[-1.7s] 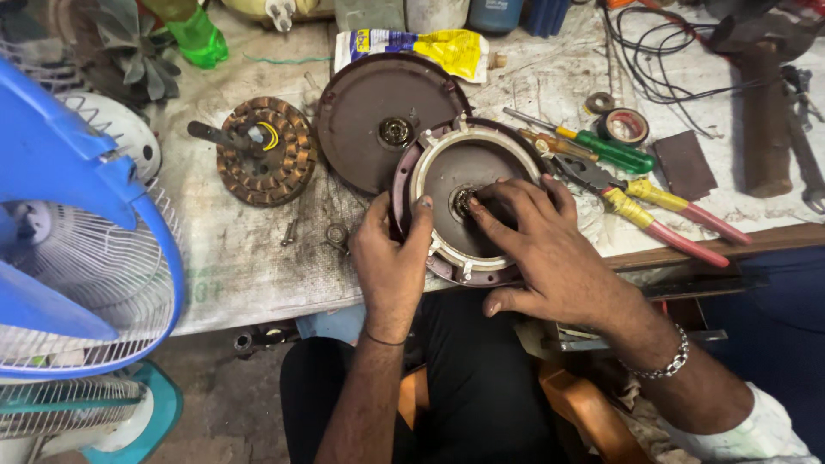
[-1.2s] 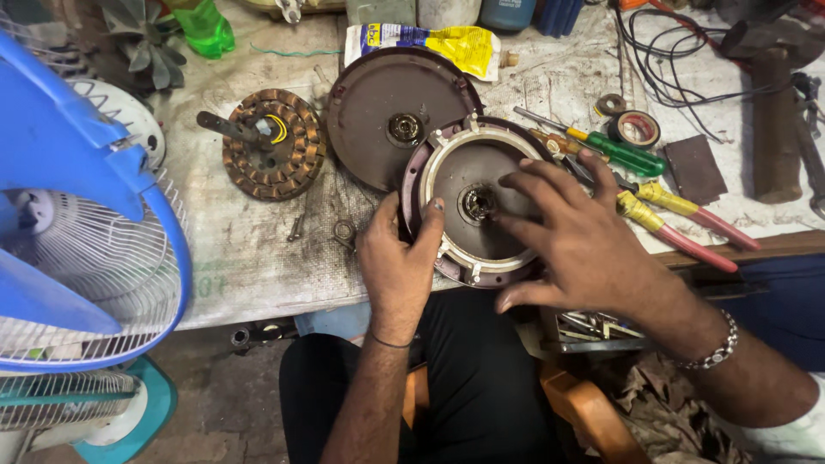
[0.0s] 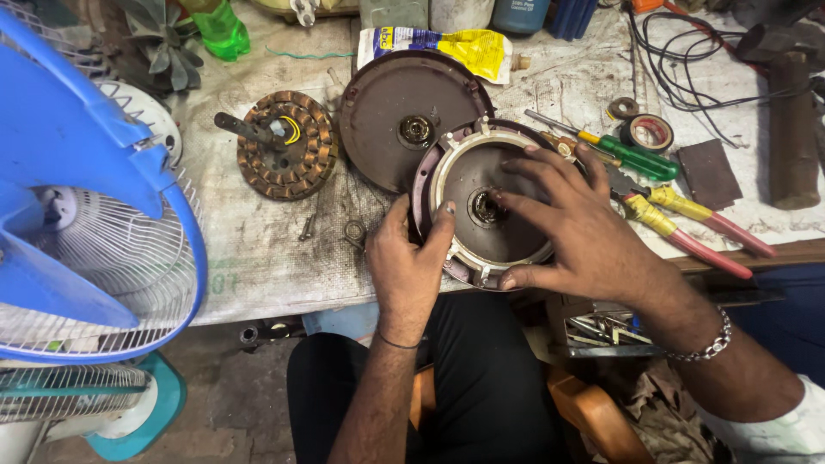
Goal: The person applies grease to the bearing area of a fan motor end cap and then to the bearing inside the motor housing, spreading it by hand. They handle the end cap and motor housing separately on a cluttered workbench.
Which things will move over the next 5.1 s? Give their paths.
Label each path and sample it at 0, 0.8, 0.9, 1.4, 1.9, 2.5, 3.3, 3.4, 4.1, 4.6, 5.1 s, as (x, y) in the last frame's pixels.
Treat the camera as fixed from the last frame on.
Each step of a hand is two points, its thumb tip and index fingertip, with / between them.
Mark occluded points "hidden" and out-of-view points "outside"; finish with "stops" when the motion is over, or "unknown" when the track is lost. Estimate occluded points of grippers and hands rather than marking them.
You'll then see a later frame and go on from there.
right hand: (501, 292)/(501, 194) (510, 283)/(496, 186) (496, 290)/(494, 186) (502, 282)/(495, 182) (520, 298)/(490, 204) (502, 307)/(509, 192) (506, 309)/(510, 189) (501, 308)/(513, 192) (509, 301)/(503, 200) (480, 297)/(504, 200) (511, 322)/(503, 216)

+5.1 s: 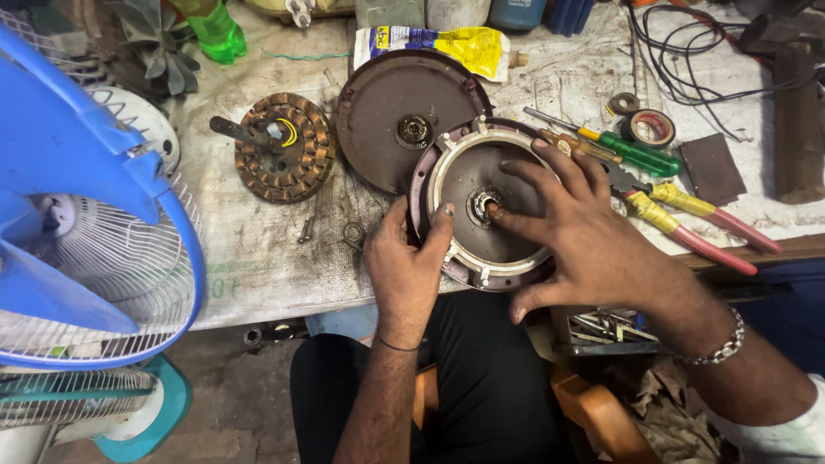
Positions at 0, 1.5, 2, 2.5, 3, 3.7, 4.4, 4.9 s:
right hand: (514, 323)/(504, 215) (524, 315)/(523, 200) (526, 308)/(521, 197) (517, 305)/(511, 208) (541, 296)/(521, 209) (523, 306)/(510, 210) (548, 321)/(527, 233) (517, 355)/(512, 248)

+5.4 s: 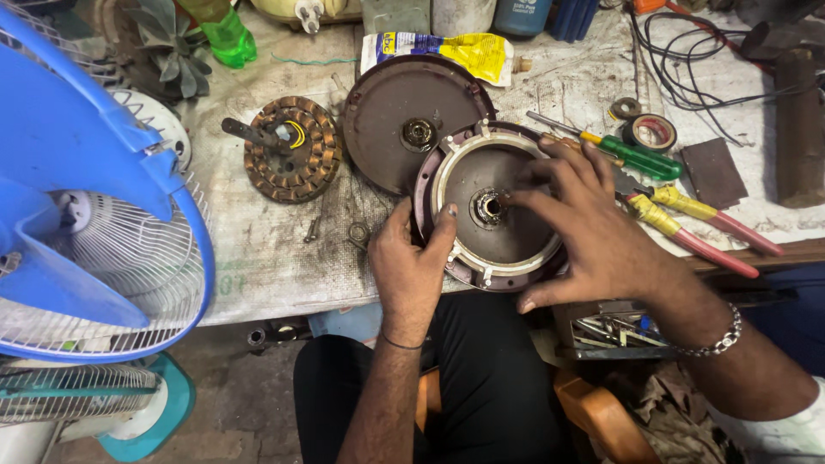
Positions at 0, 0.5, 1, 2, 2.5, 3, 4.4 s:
right hand: (520, 314)/(514, 202) (535, 314)/(510, 215) (529, 328)/(512, 215) (530, 326)/(497, 218) (496, 335)/(486, 208) (503, 318)/(507, 206) (517, 304)/(510, 183)

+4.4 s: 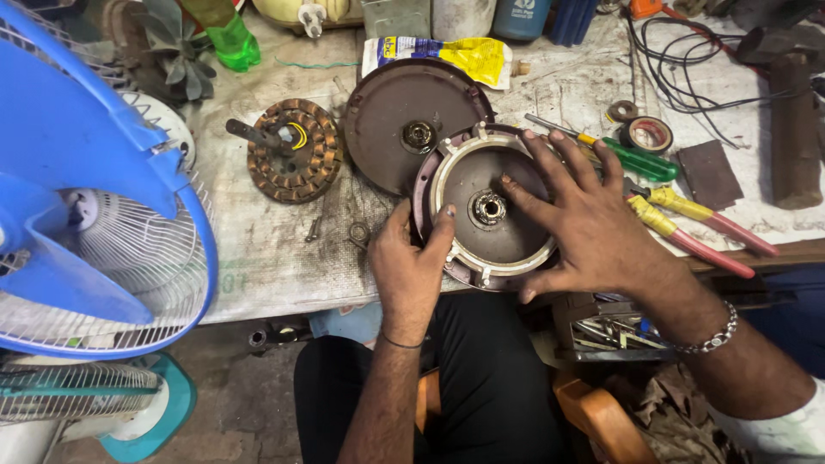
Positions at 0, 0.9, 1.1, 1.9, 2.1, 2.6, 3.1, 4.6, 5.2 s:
right hand: (515, 302)/(508, 183) (502, 291)/(509, 177) (496, 291)/(500, 180) (517, 316)/(488, 223) (522, 304)/(497, 206) (536, 309)/(504, 214) (517, 291)/(504, 200) (528, 319)/(509, 209) (549, 304)/(507, 201)

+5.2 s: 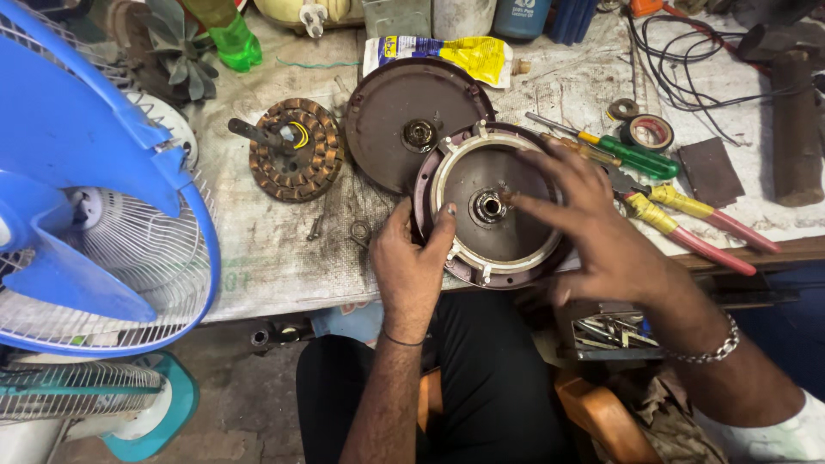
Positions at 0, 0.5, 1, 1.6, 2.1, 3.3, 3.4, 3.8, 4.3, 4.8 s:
left hand: (448, 212)/(435, 212) (448, 211)/(436, 211) (452, 213)/(430, 197) (449, 208)/(427, 198) (448, 207)/(419, 190) (447, 205)/(419, 190) (444, 206)/(417, 189) (441, 206)/(417, 190) (445, 205)/(427, 195) (443, 204)/(419, 192)
right hand: (549, 301)/(508, 199) (667, 302)/(571, 192) (520, 345)/(576, 259) (525, 324)/(585, 249) (526, 350)/(563, 274) (585, 317)/(545, 249) (595, 311)/(546, 255) (613, 323)/(535, 295) (609, 353)/(556, 266) (504, 311)/(556, 250)

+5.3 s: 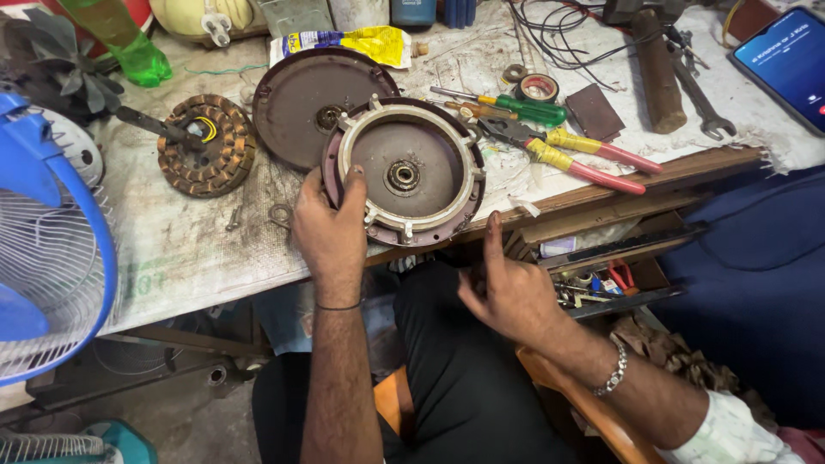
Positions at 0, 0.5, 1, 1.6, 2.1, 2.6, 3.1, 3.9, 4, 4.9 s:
right hand: (460, 280)/(500, 211) (456, 304)/(477, 236) (481, 252)/(481, 201) (495, 246)/(483, 211) (494, 249)/(484, 177) (503, 235)/(494, 183) (500, 248)/(487, 181) (525, 254)/(503, 195) (520, 257)/(500, 195) (507, 262)/(497, 203)

